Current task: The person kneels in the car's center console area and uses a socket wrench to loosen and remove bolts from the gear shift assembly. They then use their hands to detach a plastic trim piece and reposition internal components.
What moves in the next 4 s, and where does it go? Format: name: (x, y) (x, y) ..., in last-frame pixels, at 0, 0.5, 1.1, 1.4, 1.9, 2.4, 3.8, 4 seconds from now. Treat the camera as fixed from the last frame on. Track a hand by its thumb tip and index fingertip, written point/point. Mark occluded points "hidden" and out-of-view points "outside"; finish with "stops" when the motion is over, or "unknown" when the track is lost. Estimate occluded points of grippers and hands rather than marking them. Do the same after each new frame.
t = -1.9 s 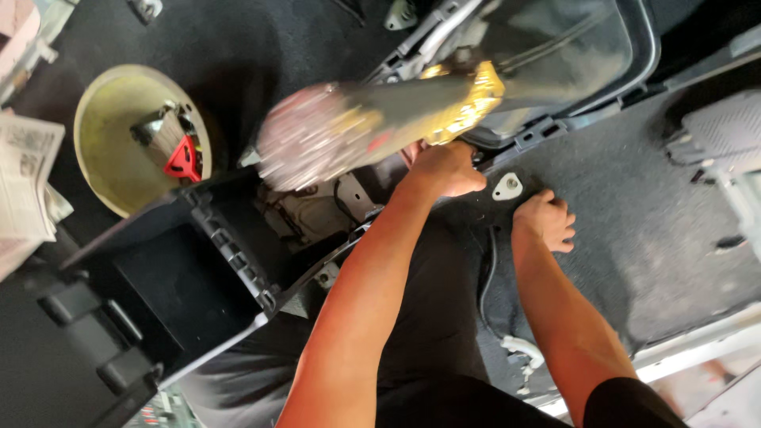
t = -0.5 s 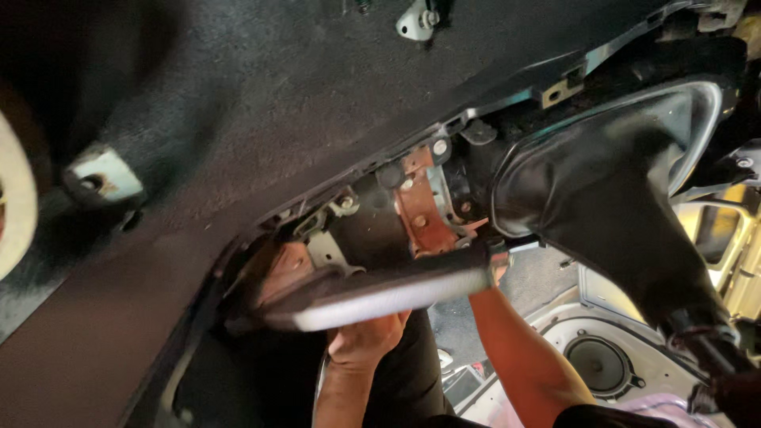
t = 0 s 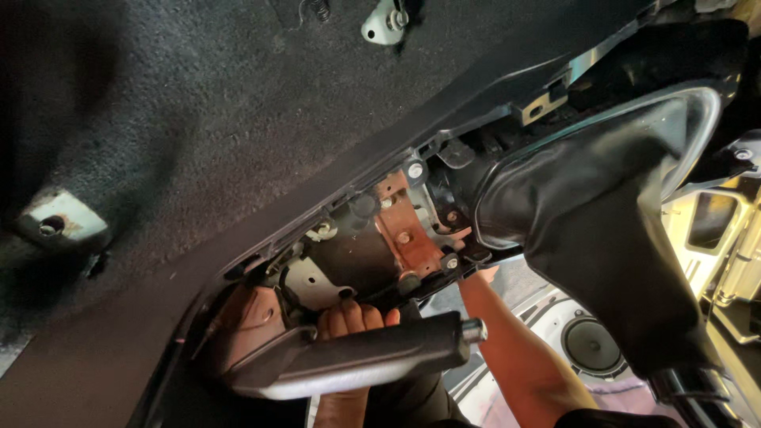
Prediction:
left hand: (393, 311)/(360, 312) (394, 312)/(361, 311) (394, 307)/(375, 293) (390, 310)/(373, 284) outside outside outside outside
right hand: (464, 212)/(445, 209) (465, 225)/(444, 223) (473, 214)/(453, 211) (488, 215)/(477, 220) (480, 215)/(473, 218) (477, 211)/(470, 212) outside unknown

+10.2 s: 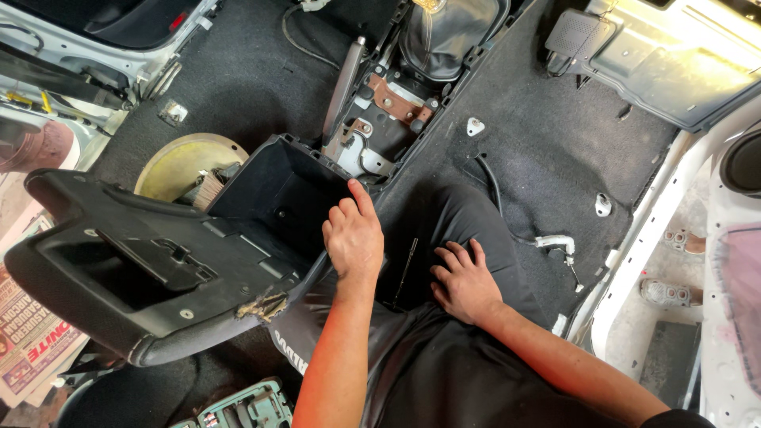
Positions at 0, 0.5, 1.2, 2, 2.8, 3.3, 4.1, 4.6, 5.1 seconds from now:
dark gray padded armrest lid: (151, 269) (151, 269) (227, 159) (249, 243) hidden hidden hidden hidden hidden
left hand: (358, 211)/(349, 181) (357, 210)/(349, 181) (366, 243)/(357, 224) outside outside outside outside outside outside
right hand: (433, 287)/(434, 269) (432, 286)/(434, 269) (409, 244)/(403, 231) (332, 314)/(317, 308) outside outside outside outside outside

